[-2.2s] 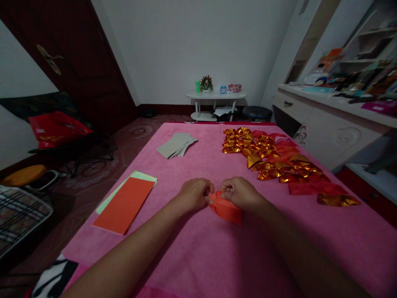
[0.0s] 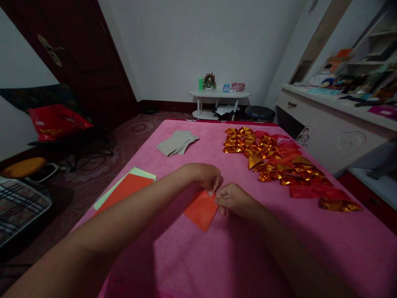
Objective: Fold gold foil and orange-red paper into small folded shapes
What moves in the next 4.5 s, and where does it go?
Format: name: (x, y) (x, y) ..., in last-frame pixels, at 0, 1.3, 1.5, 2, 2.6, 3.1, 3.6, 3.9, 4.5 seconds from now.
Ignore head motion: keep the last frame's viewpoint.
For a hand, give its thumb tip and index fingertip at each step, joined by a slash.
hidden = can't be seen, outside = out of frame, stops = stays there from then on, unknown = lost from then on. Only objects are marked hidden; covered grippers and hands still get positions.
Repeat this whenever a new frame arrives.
orange-red folded paper: (203, 209) (207, 199) (206, 201) (204, 197) stops
left hand: (211, 199)/(213, 194) (198, 210)/(204, 211) (198, 213)/(203, 213) (196, 215)/(199, 216) (198, 211)/(199, 215) (196, 209)/(195, 213) (196, 210)/(196, 211) (196, 210)/(203, 212) (186, 202)/(198, 203)
right hand: (217, 203)/(222, 210) (218, 211)/(213, 206) (216, 212)/(212, 210) (213, 206)/(213, 213) (209, 209)/(210, 213) (211, 206)/(214, 214) (210, 206)/(213, 213) (210, 206)/(212, 211) (205, 207)/(201, 210)

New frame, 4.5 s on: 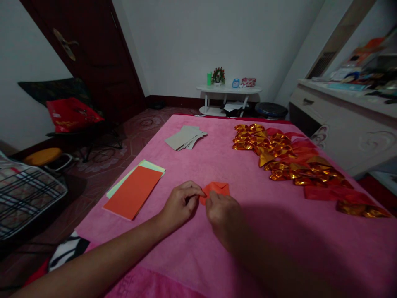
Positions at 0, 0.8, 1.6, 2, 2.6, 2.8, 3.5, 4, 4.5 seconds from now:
left hand: (196, 197)/(208, 198) (218, 214)/(221, 210) (219, 208)/(222, 207) (218, 206)/(219, 209) (215, 202)/(214, 206) (214, 202)/(214, 206) (214, 202)/(215, 199) (214, 201)/(213, 180) (212, 202)/(212, 189)
right hand: (214, 202)/(210, 206) (228, 197)/(225, 203) (228, 198)/(223, 202) (228, 199)/(224, 203) (229, 200)/(226, 205) (228, 200)/(225, 204) (228, 200)/(226, 205) (226, 199)/(225, 205) (222, 201)/(220, 201)

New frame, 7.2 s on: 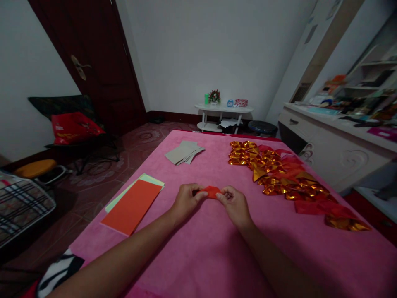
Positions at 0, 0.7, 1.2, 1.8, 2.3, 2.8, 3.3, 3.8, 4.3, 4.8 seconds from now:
left hand: (208, 193)/(207, 196) (210, 191)/(207, 199) (210, 189)/(198, 201) (203, 182)/(194, 196) (204, 182)/(193, 195) (211, 189)/(209, 181) (212, 193)/(214, 185) (203, 192)/(211, 186) (207, 190)/(205, 194) (206, 190)/(203, 199)
right hand: (218, 194)/(220, 198) (220, 193)/(221, 199) (217, 195)/(216, 195) (219, 191)/(218, 185) (220, 191)/(222, 186) (229, 189)/(231, 187) (227, 190)/(227, 188) (216, 197)/(218, 190) (223, 193)/(220, 195) (223, 191)/(226, 201)

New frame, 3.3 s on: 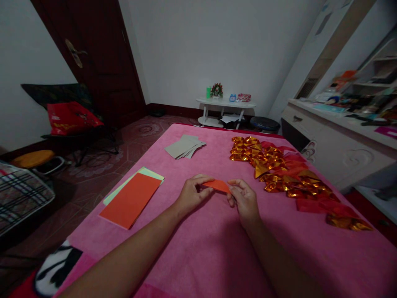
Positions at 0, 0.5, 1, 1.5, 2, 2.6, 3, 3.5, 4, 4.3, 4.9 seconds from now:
orange-red folded paper: (217, 186) (217, 189) (216, 189) (216, 190) (217, 192) (218, 192) (219, 193) (218, 193) (218, 190) (239, 167) (245, 163)
left hand: (214, 189)/(216, 181) (204, 187)/(213, 182) (208, 185)/(206, 190) (208, 185)/(204, 194) (211, 186)/(207, 194) (210, 184)/(208, 198) (211, 186)/(208, 199) (210, 185)/(208, 198) (208, 180)/(203, 193) (208, 180)/(202, 194) (208, 183)/(203, 196)
right hand: (230, 186)/(230, 184) (217, 192)/(219, 186) (225, 189)/(222, 190) (224, 186)/(227, 196) (225, 188)/(226, 196) (228, 187)/(226, 198) (228, 187)/(226, 199) (228, 187)/(226, 200) (231, 189)/(228, 191) (252, 166)/(251, 166) (218, 186)/(214, 181)

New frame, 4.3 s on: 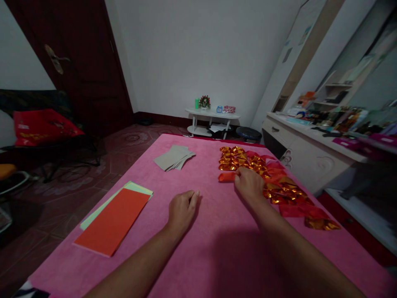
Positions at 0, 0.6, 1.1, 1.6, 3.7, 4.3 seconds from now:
orange-red paper sheet: (115, 220) (115, 220) (115, 220) (115, 220) hidden (124, 216)
left hand: (198, 192)/(193, 207) (198, 196)/(194, 210) (202, 202)/(197, 214) (202, 202)/(198, 213) unknown
right hand: (239, 176)/(238, 176) (208, 197)/(204, 193) (224, 188)/(226, 186) (224, 183)/(226, 183) (218, 190)/(217, 189) (219, 191)/(217, 189)

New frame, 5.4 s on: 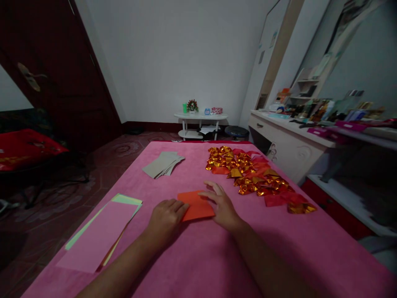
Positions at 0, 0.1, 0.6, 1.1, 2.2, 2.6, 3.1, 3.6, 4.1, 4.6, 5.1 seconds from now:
orange-red paper sheet: (195, 206) (197, 204) (191, 197) (192, 198) (192, 193) (193, 192) (194, 192) (194, 193) (195, 194) (194, 195) (194, 201)
left hand: (182, 216)/(189, 207) (184, 214)/(190, 206) (184, 201)/(184, 210) (188, 202)/(182, 201) (185, 191)/(188, 190) (183, 190)/(183, 190) (182, 190)/(183, 189) (183, 191)/(183, 191) (184, 191)/(183, 192) (183, 191)/(181, 194) (182, 196)/(178, 188)
right hand: (205, 205)/(198, 196) (207, 205)/(198, 202) (202, 197)/(205, 205) (201, 197)/(203, 188) (204, 185)/(203, 189) (204, 186)/(205, 190) (205, 185)/(206, 189) (206, 184)/(208, 188) (206, 184)/(208, 188) (206, 185)/(207, 189) (204, 190)/(206, 195)

